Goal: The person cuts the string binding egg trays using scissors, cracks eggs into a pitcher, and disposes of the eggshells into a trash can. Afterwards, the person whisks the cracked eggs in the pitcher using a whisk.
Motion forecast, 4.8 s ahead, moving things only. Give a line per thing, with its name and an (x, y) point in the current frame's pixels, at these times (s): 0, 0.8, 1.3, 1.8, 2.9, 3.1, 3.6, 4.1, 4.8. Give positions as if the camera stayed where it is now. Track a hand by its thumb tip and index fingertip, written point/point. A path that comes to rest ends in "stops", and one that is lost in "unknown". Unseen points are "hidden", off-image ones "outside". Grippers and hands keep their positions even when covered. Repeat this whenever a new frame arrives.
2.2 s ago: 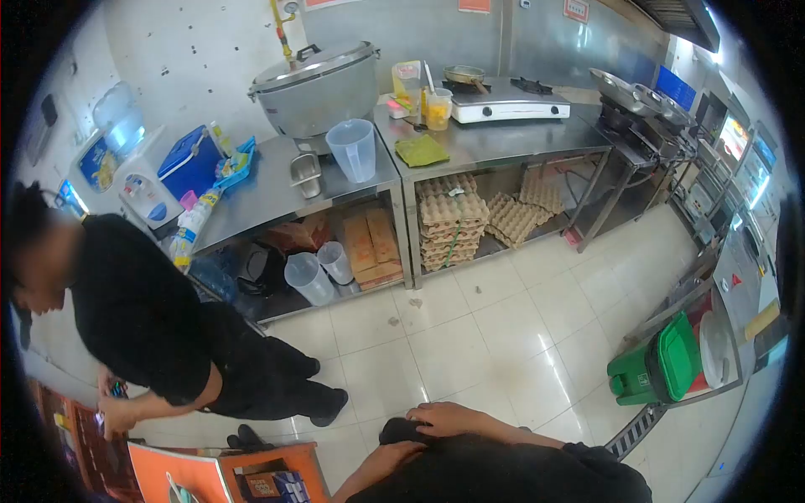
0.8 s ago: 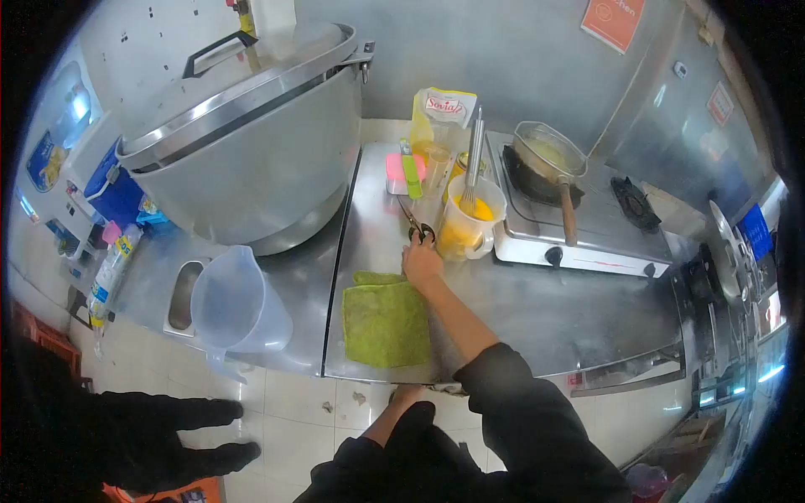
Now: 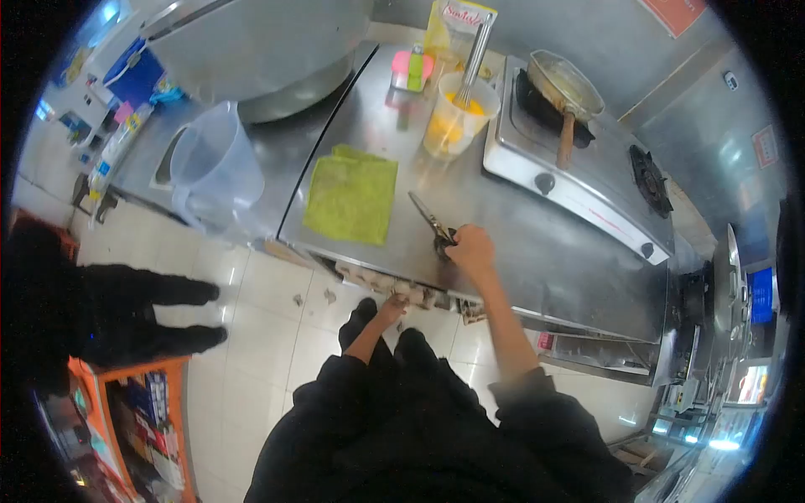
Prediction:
black-handled scissors: (435, 226) (423, 280) (417, 275) (420, 280) (418, 275) (414, 274) (405, 266) (406, 247) (422, 255)
green binding string: hidden (385, 290) (388, 289) (383, 292) (376, 294) (377, 295) (371, 299) (364, 302) (347, 337)
left hand: (408, 302)/(410, 295) (406, 278)/(393, 262) (414, 280)/(401, 272) (398, 274)/(397, 271) (399, 282)/(398, 271) (406, 292)/(407, 283) (380, 306)/(380, 312) (387, 307)/(384, 315) (346, 366)/(348, 374)
right hand: (450, 244)/(459, 238) (422, 282)/(430, 295) (417, 280)/(426, 290) (417, 281)/(426, 292) (419, 273)/(425, 283) (413, 273)/(419, 283) (405, 256)/(401, 276) (405, 241)/(402, 251) (415, 254)/(420, 244)

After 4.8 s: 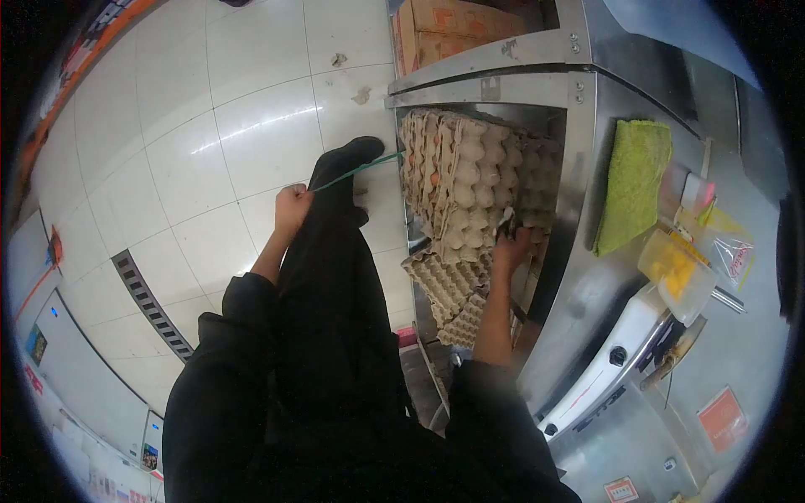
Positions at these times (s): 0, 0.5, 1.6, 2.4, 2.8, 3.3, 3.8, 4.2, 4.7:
black-handled scissors: (508, 229) hidden (545, 276) (546, 271) (543, 267) (528, 271) (528, 275) (514, 282) (532, 277)
green binding string: (355, 171) hidden (370, 174) (375, 181) (374, 169) (334, 166) (351, 147) stops
left hand: (308, 191)/(299, 201) (414, 192)/(405, 191) (352, 213)/(340, 215) (356, 218)/(346, 220) (364, 202)/(353, 205) (283, 176)/(275, 184) (409, 209)/(400, 184) (459, 232)/(437, 198) (458, 231)/(435, 196)
right hand: (510, 224)/(519, 222) (529, 274)/(527, 272) (530, 266)/(533, 262) (525, 258)/(529, 258) (534, 261)/(531, 257) (513, 261)/(513, 259) (515, 266)/(512, 267) (497, 272)/(503, 273) (531, 270)/(526, 266)

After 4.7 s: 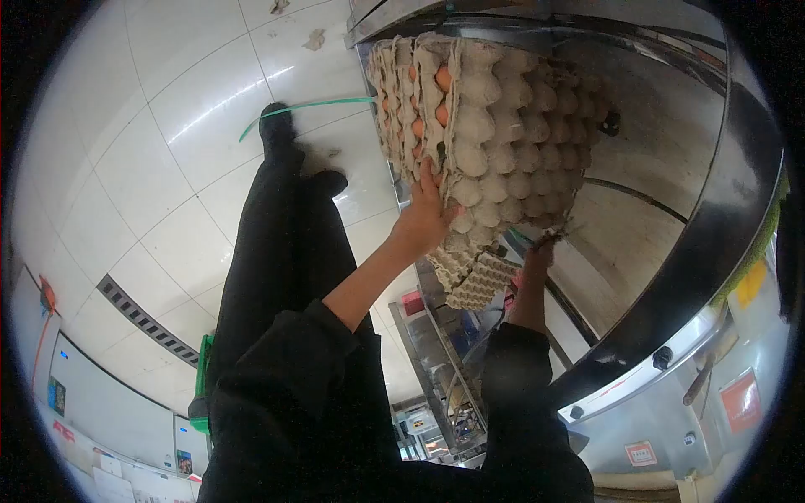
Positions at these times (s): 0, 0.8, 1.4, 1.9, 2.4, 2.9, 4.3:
black-handled scissors: (551, 236) (508, 276) (502, 412) (574, 363) (582, 386) stops
empty cardboard egg tray: (516, 136) (512, 138) (493, 180) (437, 148) (466, 223) (461, 233) (468, 296)
left hand: (461, 205)/(421, 156) (452, 200)/(422, 158) (520, 241)/(494, 205) (503, 211)/(506, 196) (512, 315)/(508, 296) (453, 369)/(454, 340) (257, 401)/(257, 376)
right hand: (554, 235)/(547, 229) (508, 272)/(505, 264) (509, 449)/(491, 444) (572, 405)/(581, 402) (560, 439)/(566, 439) (456, 359)/(460, 340) (431, 357)/(433, 352)

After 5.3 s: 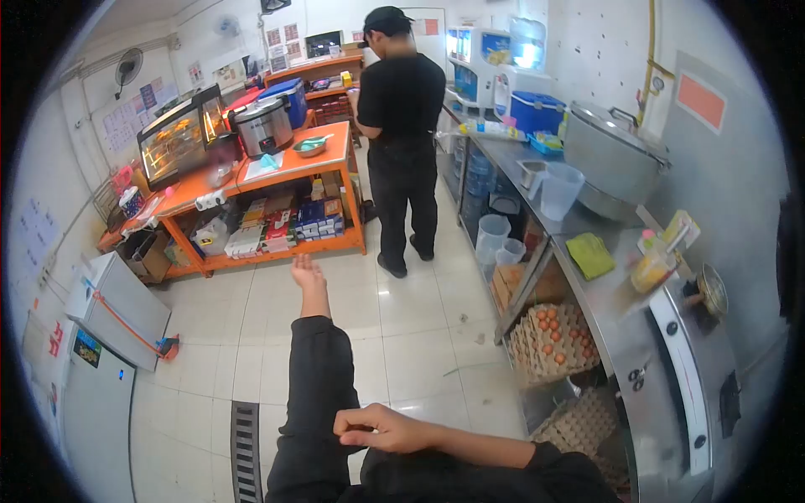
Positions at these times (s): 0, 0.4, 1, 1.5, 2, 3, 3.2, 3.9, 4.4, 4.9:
left hand: (293, 257)/(304, 252) (264, 293)/(271, 288) (350, 332)/(352, 333) (358, 269)/(359, 272) (312, 221)/(313, 222) (311, 222)/(312, 225) (309, 218)/(310, 222) (300, 180)/(304, 183) (302, 181)/(311, 180) (315, 178)/(321, 186)
right hand: (343, 440)/(351, 438) (276, 380)/(291, 387) (285, 264)/(290, 272) (284, 209)/(288, 213) (332, 184)/(337, 185) (367, 218)/(371, 224) (365, 213)/(369, 219) (350, 181)/(355, 185) (337, 184)/(340, 182) (318, 192)/(323, 190)

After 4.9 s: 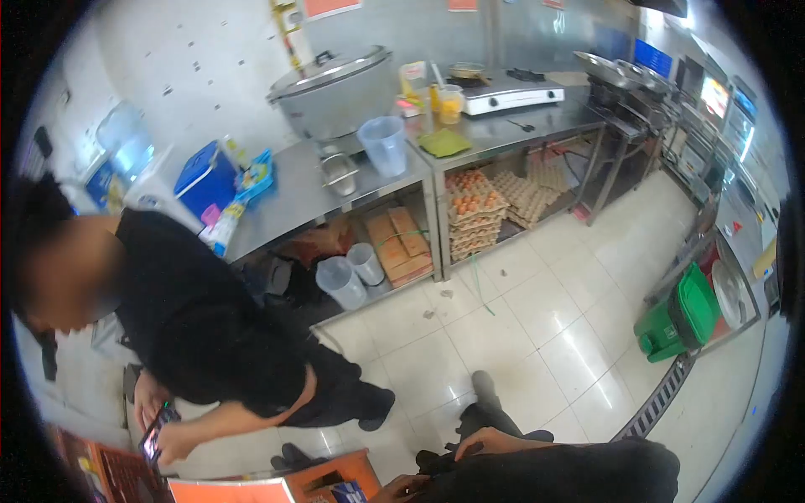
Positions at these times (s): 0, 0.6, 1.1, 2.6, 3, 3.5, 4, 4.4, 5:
cardboard tray of brown eggs: (472, 196) (472, 196) (478, 209) (514, 222) (548, 207) (506, 157) (494, 165) stops
left hand: (420, 492)/(432, 473) (508, 291)/(512, 289) (460, 211)/(459, 212) (487, 201)/(488, 209) (518, 179)/(518, 185) (486, 130)/(488, 137) (481, 136)/(477, 145) (476, 123)/(467, 126) (439, 97)/(441, 103)
right hand: (468, 458)/(457, 454) (542, 273)/(537, 286) (506, 196)/(507, 199) (536, 194)/(536, 194) (576, 170)/(574, 173) (535, 120)/(534, 125) (519, 120)/(521, 125) (520, 114)/(522, 116) (525, 115)/(522, 114)

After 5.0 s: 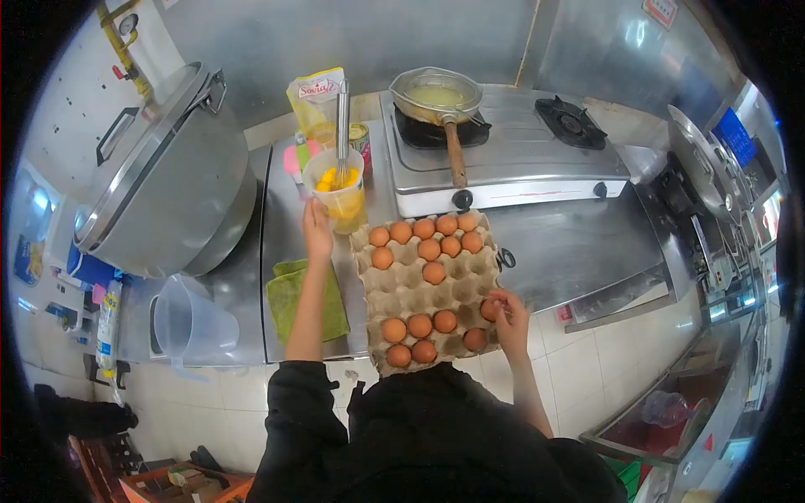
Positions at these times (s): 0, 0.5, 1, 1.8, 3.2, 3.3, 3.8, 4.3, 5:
clear pitcher of egg yolks with whisk: (337, 189) (297, 237) (298, 246) stops
brown egg: (489, 309) (489, 309) (489, 309) (436, 266) (266, 217) (268, 212) (251, 207) (275, 202) (434, 274)
brown egg: (475, 338) (475, 338) (472, 342) (487, 325) (319, 203) (317, 202) hidden hidden (463, 287)
left hand: (316, 197)/(324, 204) (277, 253)/(289, 260) (438, 316)/(447, 296) (442, 273)/(432, 247) (260, 213)/(259, 212) (264, 209)/(263, 207) (272, 205)/(269, 189) (284, 215)/(280, 183) (437, 278)/(426, 256)
right hand: (497, 298)/(493, 289) (490, 307)/(484, 294) (470, 353)/(471, 331) (474, 331)/(482, 304) (279, 202)/(279, 193) (272, 210)/(266, 195) (283, 204)/(282, 198) (286, 215)/(281, 193) (441, 281)/(437, 258)

